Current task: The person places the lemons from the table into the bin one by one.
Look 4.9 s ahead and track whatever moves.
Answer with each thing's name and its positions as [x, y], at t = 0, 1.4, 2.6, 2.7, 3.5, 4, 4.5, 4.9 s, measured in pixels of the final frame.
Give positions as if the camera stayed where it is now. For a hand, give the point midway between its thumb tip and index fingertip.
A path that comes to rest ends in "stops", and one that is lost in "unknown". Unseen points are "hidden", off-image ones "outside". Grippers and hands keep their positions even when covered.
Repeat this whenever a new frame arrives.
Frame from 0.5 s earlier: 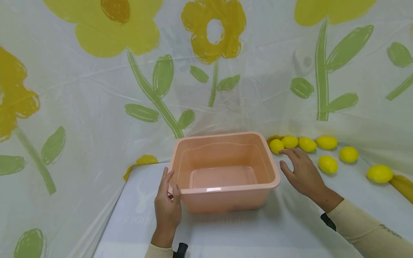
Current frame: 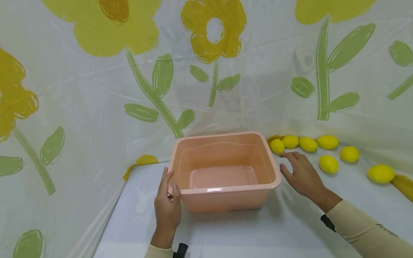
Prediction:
right hand: [280, 161] [279, 166] [300, 163] [301, 163] [315, 162] [316, 163] [317, 166] [320, 167]

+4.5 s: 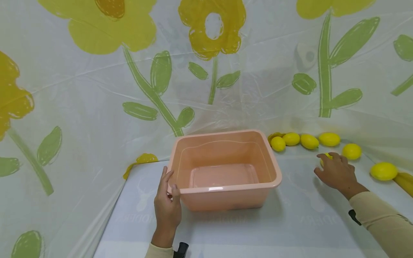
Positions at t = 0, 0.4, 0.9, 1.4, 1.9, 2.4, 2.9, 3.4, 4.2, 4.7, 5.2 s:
yellow lemon: [329, 161] [329, 161] [329, 162] [330, 161] [328, 161] [329, 163] [329, 165] [326, 167] [318, 168] [308, 166] [299, 165]
right hand: [319, 164] [321, 165] [325, 163] [330, 163] [329, 162] [329, 165] [329, 167] [325, 170] [315, 169] [302, 166] [293, 166]

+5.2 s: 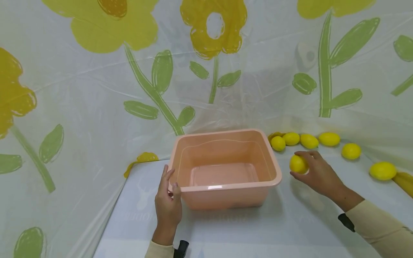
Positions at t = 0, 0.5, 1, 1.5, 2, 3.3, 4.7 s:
yellow lemon: [299, 164] [292, 162] [288, 163] [289, 163] [289, 159] [265, 160] [236, 159]
right hand: [293, 165] [287, 163] [281, 165] [283, 164] [284, 160] [261, 163] [230, 162]

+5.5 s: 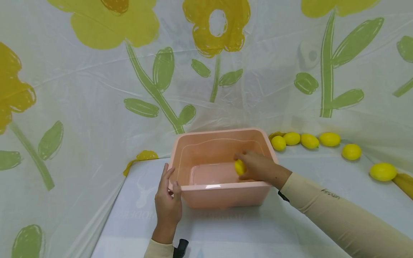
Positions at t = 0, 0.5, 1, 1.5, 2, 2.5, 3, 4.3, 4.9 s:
yellow lemon: [241, 167] [246, 175] [245, 175] [245, 175] [245, 175] [240, 176] stops
left hand: [173, 175] [174, 175] [174, 175] [174, 175] [173, 175] [173, 176] [173, 171] [186, 153] [185, 150]
right hand: [234, 171] [240, 180] [241, 179] [242, 181] [239, 178] [242, 181] [239, 180] [281, 150] [334, 163]

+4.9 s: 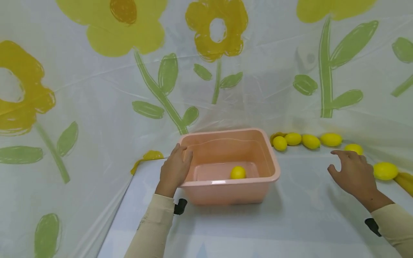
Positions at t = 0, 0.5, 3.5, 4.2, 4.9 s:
yellow lemon: [385, 171] [385, 171] hidden [357, 171] [334, 164]
right hand: [332, 161] [359, 165] unknown

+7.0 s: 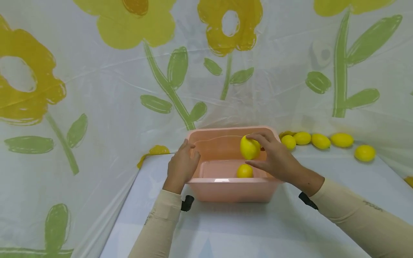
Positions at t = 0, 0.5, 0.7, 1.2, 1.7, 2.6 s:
yellow lemon: [250, 147] [238, 148] [237, 151] [237, 161] [242, 169] [243, 169]
right hand: [247, 151] [234, 152] [232, 154] [232, 166] [237, 174] [238, 173]

